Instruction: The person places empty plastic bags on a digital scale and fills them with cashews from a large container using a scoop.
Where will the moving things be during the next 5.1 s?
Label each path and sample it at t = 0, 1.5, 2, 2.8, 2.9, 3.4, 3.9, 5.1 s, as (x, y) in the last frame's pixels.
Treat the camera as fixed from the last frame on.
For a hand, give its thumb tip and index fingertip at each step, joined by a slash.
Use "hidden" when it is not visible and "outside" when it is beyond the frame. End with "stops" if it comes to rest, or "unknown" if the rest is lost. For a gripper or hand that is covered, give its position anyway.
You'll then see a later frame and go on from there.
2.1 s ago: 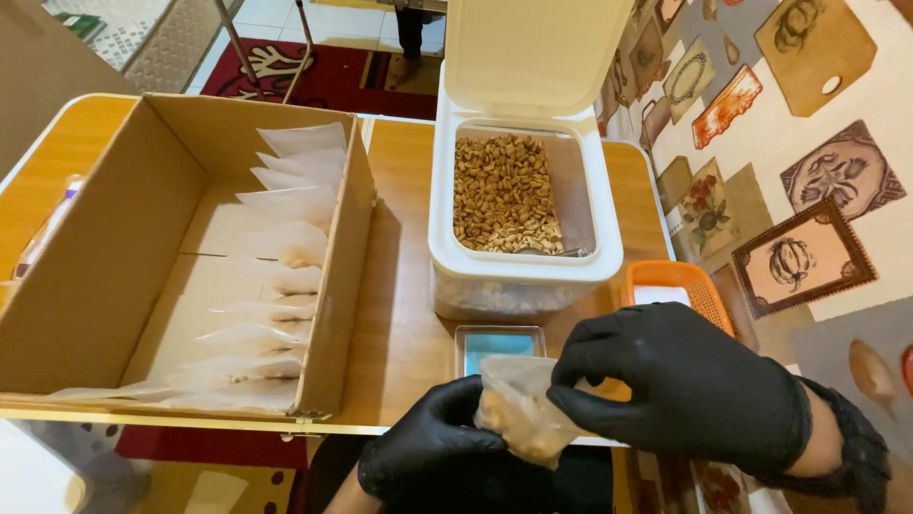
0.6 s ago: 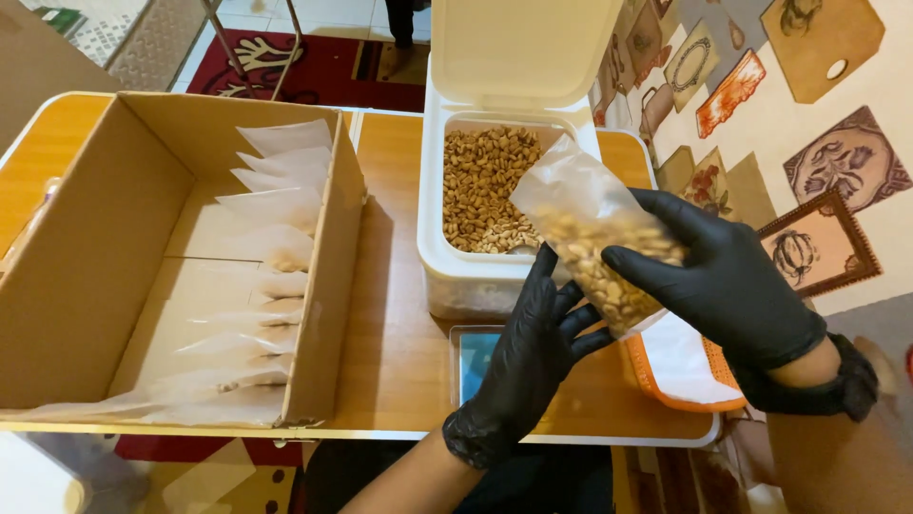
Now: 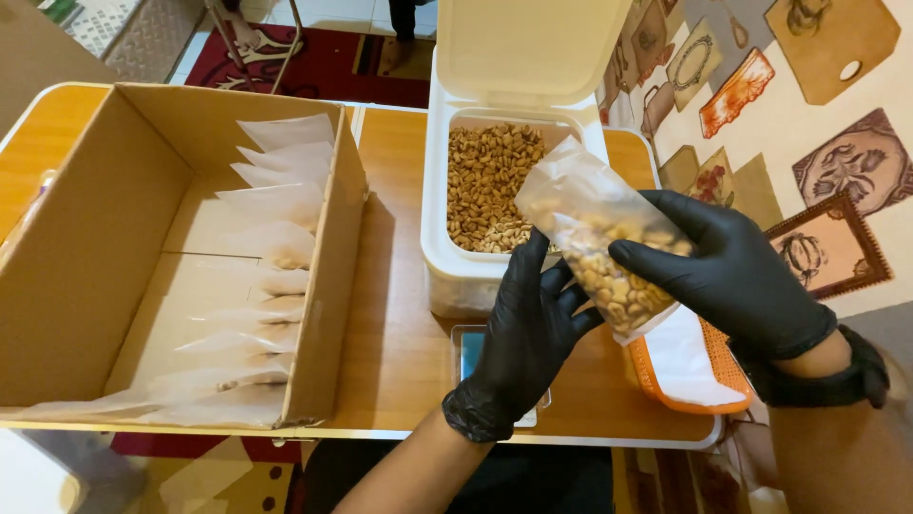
clear plastic bag of cashews: (602, 240) (577, 307) (501, 400) (526, 376) (527, 374) (521, 372) stops
left hand: (534, 237)/(584, 216) (525, 384)/(514, 312) (459, 407)/(463, 371) (472, 391)/(449, 330) (468, 386)/(447, 322) (469, 382)/(456, 333) (493, 419)/(489, 344) (465, 386)/(439, 331)
right hand: (616, 253)/(607, 208) (553, 362)/(618, 322) (595, 391)/(581, 376) (573, 411)/(573, 333) (570, 408)/(571, 331) (560, 399)/(562, 329) (556, 393)/(553, 335) (610, 350)/(609, 317)

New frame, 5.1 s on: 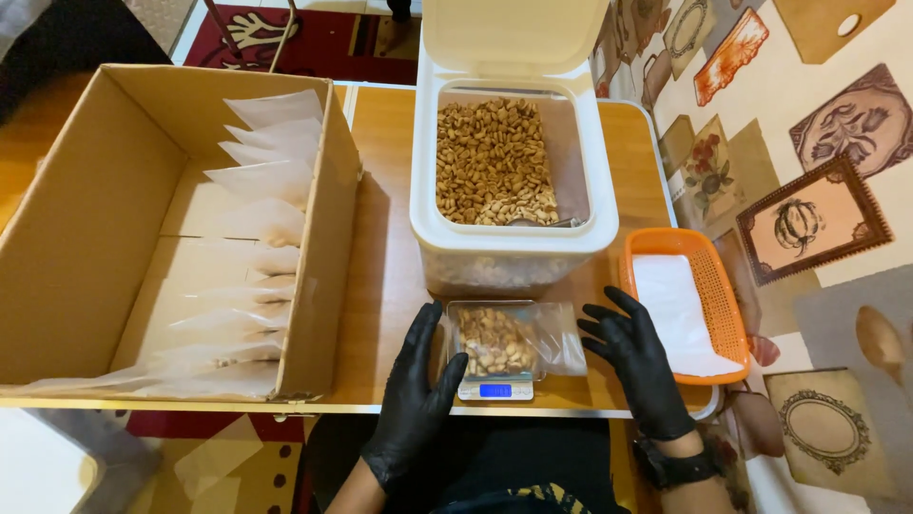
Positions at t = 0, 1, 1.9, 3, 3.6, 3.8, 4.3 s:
clear plastic bag of cashews: (514, 341) (514, 341) (514, 341) (504, 342) (522, 356) (541, 335) (614, 301)
left hand: (463, 358)/(437, 306) (447, 362)/(430, 316) (445, 363)/(431, 318) (489, 390)/(470, 340) (526, 369)/(505, 314) (557, 387)/(554, 342) (589, 377)/(583, 306)
right hand: (608, 321)/(608, 289) (599, 330)/(593, 300) (584, 325)/(579, 323) (535, 320)/(543, 325) (558, 312)/(570, 308) (649, 315)/(629, 268) (601, 353)/(603, 317)

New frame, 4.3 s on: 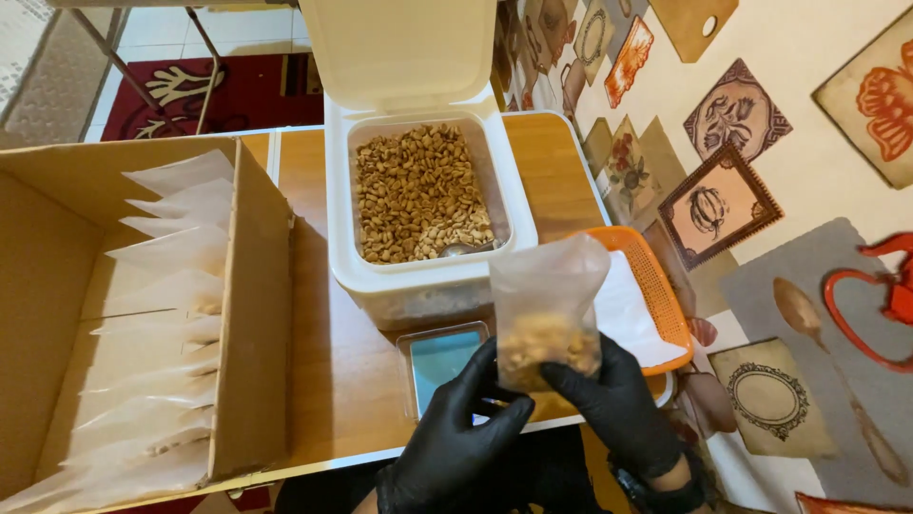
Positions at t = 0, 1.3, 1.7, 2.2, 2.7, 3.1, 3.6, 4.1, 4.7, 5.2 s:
clear plastic bag of cashews: (548, 314) (520, 221) (520, 223) (518, 223) (521, 225) (541, 198) (566, 295) (565, 373) (474, 427) (488, 432)
left hand: (528, 399)/(517, 325) (460, 240)/(497, 207) (453, 237)/(491, 201) (445, 233)/(487, 199) (463, 245)/(478, 196) (477, 341)/(453, 266) (489, 370)/(497, 300) (494, 358)/(523, 339) (414, 412)/(432, 389) (427, 408)/(445, 385)
right hand: (542, 368)/(542, 330) (535, 244)/(529, 213) (532, 246)/(529, 227) (530, 241)/(520, 218) (535, 250)/(525, 221) (538, 241)/(541, 197) (525, 345)/(551, 325) (671, 385)/(662, 344) (541, 436)/(524, 412) (550, 421)/(532, 426)

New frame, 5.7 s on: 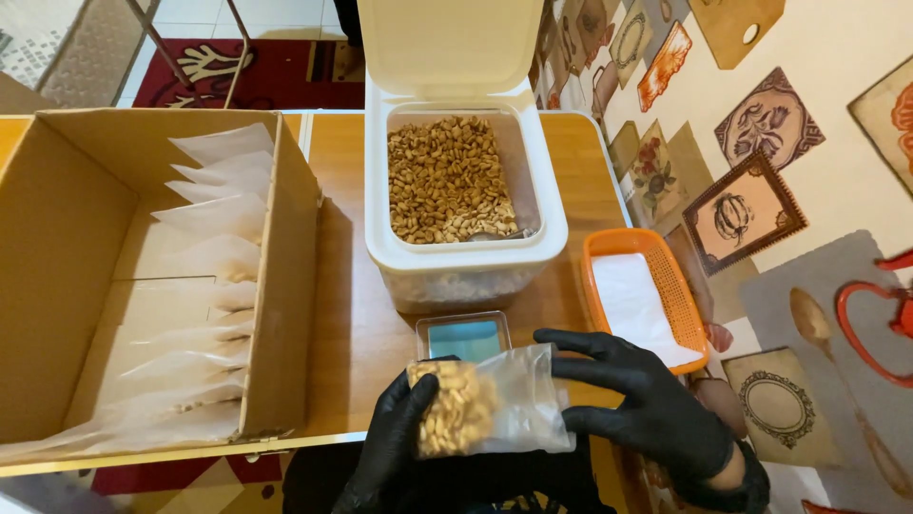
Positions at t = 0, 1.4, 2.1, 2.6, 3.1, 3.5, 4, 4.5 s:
clear plastic bag of cashews: (491, 403) (662, 339) (675, 377) (667, 362) (546, 365) (499, 376) (481, 352) (479, 349)
left hand: (436, 377)/(454, 363) (607, 378)/(602, 338) (645, 400)/(639, 369) (629, 400)/(625, 358) (489, 370)/(500, 342) (439, 383)/(445, 357) (422, 354)/(421, 324) (425, 357)/(414, 318)
right hand: (560, 418)/(551, 369) (644, 361)/(651, 336) (647, 392)/(668, 356) (636, 389)/(659, 356) (714, 338)/(674, 302) (566, 396)/(532, 339) (545, 379)/(536, 306) (534, 373)/(529, 314)

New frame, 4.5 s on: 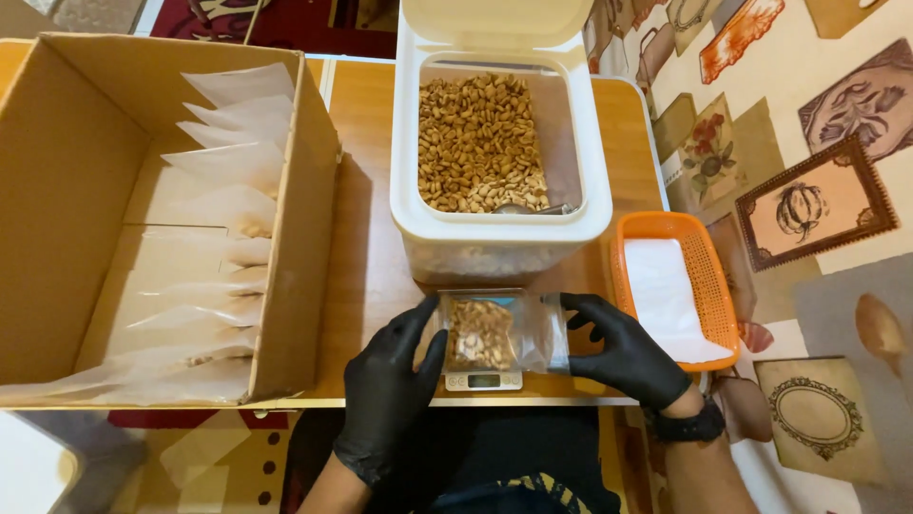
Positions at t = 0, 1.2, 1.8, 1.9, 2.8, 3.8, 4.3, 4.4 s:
clear plastic bag of cashews: (502, 333) (508, 330) (508, 330) (508, 330) (490, 327) (485, 372) (485, 396) (488, 398)
left hand: (446, 336)/(437, 295) (433, 368)/(430, 326) (437, 369)/(435, 326) (437, 369)/(434, 326) (433, 369)/(437, 331) (467, 354)/(475, 331) (435, 341)/(451, 322) (427, 336)/(445, 318)
right hand: (557, 362)/(556, 299) (588, 340)/(602, 302) (584, 338)/(589, 302) (581, 336)/(581, 303) (522, 320)/(528, 327) (473, 423)/(474, 373) (497, 439)/(489, 399) (499, 438)/(489, 399)

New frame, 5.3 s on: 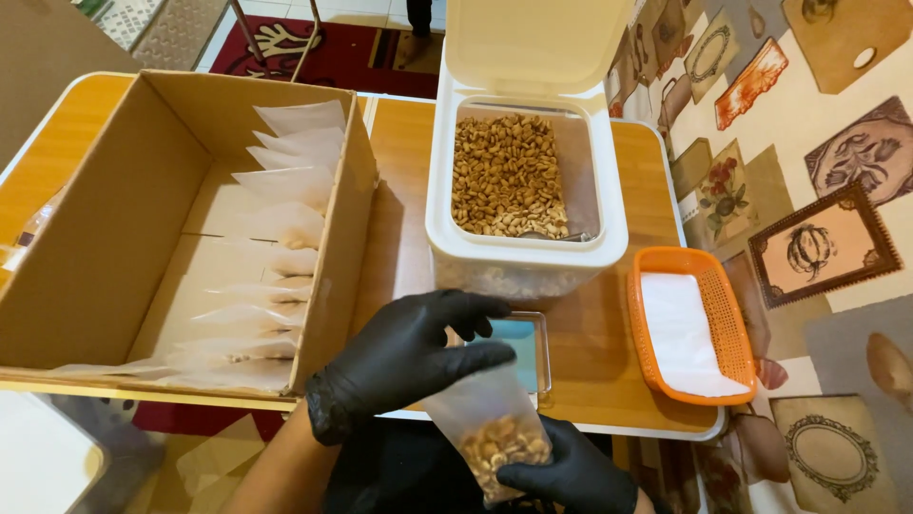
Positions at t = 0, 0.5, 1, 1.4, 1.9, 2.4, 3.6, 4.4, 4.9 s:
clear plastic bag of cashews: (488, 425) (487, 426) (497, 410) (499, 409) (506, 409) (508, 404) (498, 402) (497, 382) (467, 390)
left hand: (501, 341)/(503, 320) (499, 339)/(494, 329) (486, 366)/(468, 349) (462, 329)/(454, 316) (447, 347)/(443, 347) (429, 330)/(435, 321) (455, 372)/(468, 366) (430, 376)/(436, 360) (467, 428)/(472, 382)
right hand: (499, 471)/(488, 435) (493, 466)/(482, 435) (500, 462)/(492, 424) (503, 457)/(493, 423) (507, 449)/(501, 418) (506, 447)/(503, 412) (499, 438)/(490, 395) (538, 370)/(527, 363) (512, 339)/(501, 339)

